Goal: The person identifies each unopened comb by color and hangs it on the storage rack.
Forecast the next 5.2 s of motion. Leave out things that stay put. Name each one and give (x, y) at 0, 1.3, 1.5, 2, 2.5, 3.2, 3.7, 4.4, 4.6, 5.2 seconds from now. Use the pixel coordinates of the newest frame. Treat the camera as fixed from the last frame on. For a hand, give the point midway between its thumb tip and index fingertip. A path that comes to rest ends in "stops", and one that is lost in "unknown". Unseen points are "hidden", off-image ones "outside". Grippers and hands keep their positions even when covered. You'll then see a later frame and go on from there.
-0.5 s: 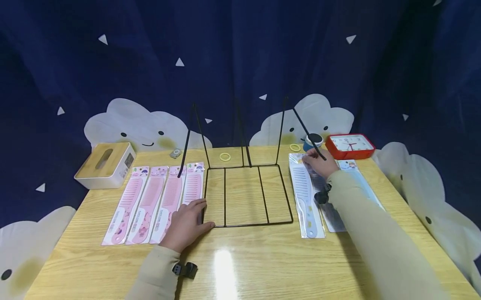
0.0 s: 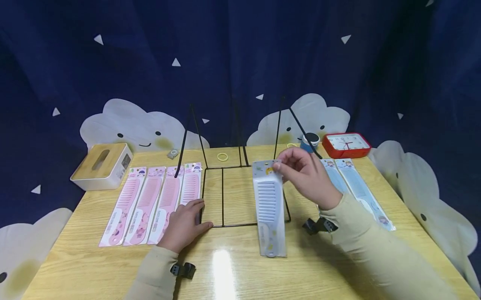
pale blue wide-tooth comb in package: (269, 208) (238, 151) (236, 140) (232, 138) stops
pale blue wide-tooth comb in package: (321, 198) (321, 198) (321, 198) (321, 198) (321, 198) (317, 194) (286, 194) (250, 205) (249, 202) (240, 150)
right hand: (279, 164) (247, 115) (245, 107) (260, 125) (313, 157) (314, 161) (285, 153) (260, 169) (258, 161) (246, 112)

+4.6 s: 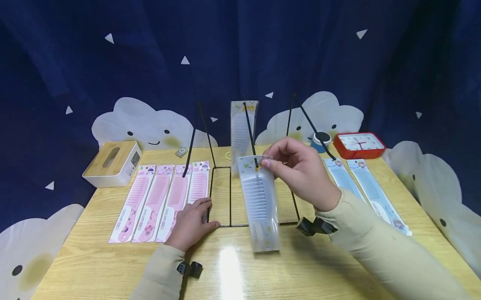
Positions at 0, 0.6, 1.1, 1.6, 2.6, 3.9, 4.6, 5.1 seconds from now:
pale blue wide-tooth comb in package: (259, 204) (249, 150) (245, 139) (245, 139) (245, 139) (245, 139) hidden hidden
blue fine-tooth comb in package: (347, 187) (347, 187) (347, 187) (347, 187) (336, 196) (256, 210) (244, 145) (244, 139)
right hand: (267, 161) (255, 111) (267, 113) (320, 149) (328, 160) (264, 162) (252, 111) (275, 129)

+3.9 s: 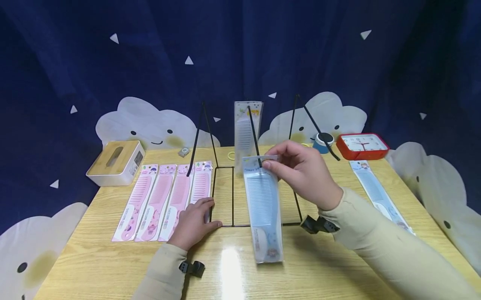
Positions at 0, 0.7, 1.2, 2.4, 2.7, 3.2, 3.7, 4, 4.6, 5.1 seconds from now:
blue fine-tooth comb in package: (263, 210) (249, 145) (248, 139) (248, 139) (248, 139) (248, 139) (248, 139) (248, 139) (248, 139) hidden
blue fine-tooth comb in package: (378, 197) (378, 197) (378, 197) (365, 187) (361, 201) (304, 211) (274, 226) (271, 218) (252, 157) (249, 146)
right hand: (268, 162) (255, 111) (278, 130) (364, 168) (355, 164) (297, 162) (276, 172) (272, 163) (260, 122) (259, 112)

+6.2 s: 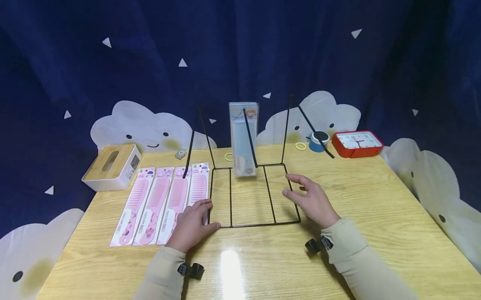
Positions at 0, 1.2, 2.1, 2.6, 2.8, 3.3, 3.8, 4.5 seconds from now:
pink wide-tooth comb in package: (198, 193) (198, 193) (198, 206) (197, 215) (197, 228) (207, 234) (211, 194) (207, 144)
left hand: (218, 213) (205, 180) (205, 169) (195, 166) (191, 177) (187, 179) (195, 153) (197, 123)
right hand: (286, 182) (288, 205) stops

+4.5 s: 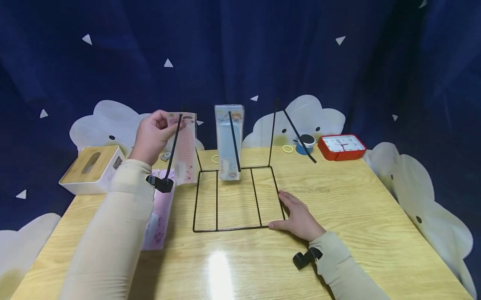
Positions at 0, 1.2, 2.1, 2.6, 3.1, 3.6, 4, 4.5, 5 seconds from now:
pink fine-tooth comb in package: (160, 212) (172, 227) (174, 230) (178, 220) (186, 162) (191, 146) (187, 147) stops
pink fine-tooth comb in package: (144, 217) (144, 217) (144, 217) (144, 217) (144, 217) (144, 217) (144, 217) (149, 217) (152, 242)
left hand: (182, 125) (177, 180) (161, 194) (162, 179) (176, 123) (169, 115) (154, 164) (155, 181) (158, 190)

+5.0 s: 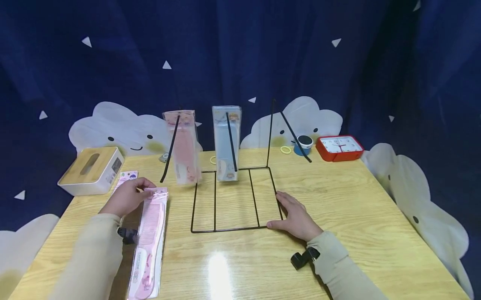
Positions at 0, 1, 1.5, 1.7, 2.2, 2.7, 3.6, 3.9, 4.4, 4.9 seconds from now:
pink fine-tooth comb in package: (150, 241) (177, 220) (186, 161) (186, 152) stops
pink wide-tooth comb in package: (125, 179) (125, 179) (125, 179) (125, 179) (125, 179) (126, 207) (128, 237) (142, 245) (141, 237) (176, 171)
left hand: (157, 191) (162, 176) (174, 127) (176, 119) (143, 154) (133, 182) (149, 186) (154, 195) (158, 180) (171, 129)

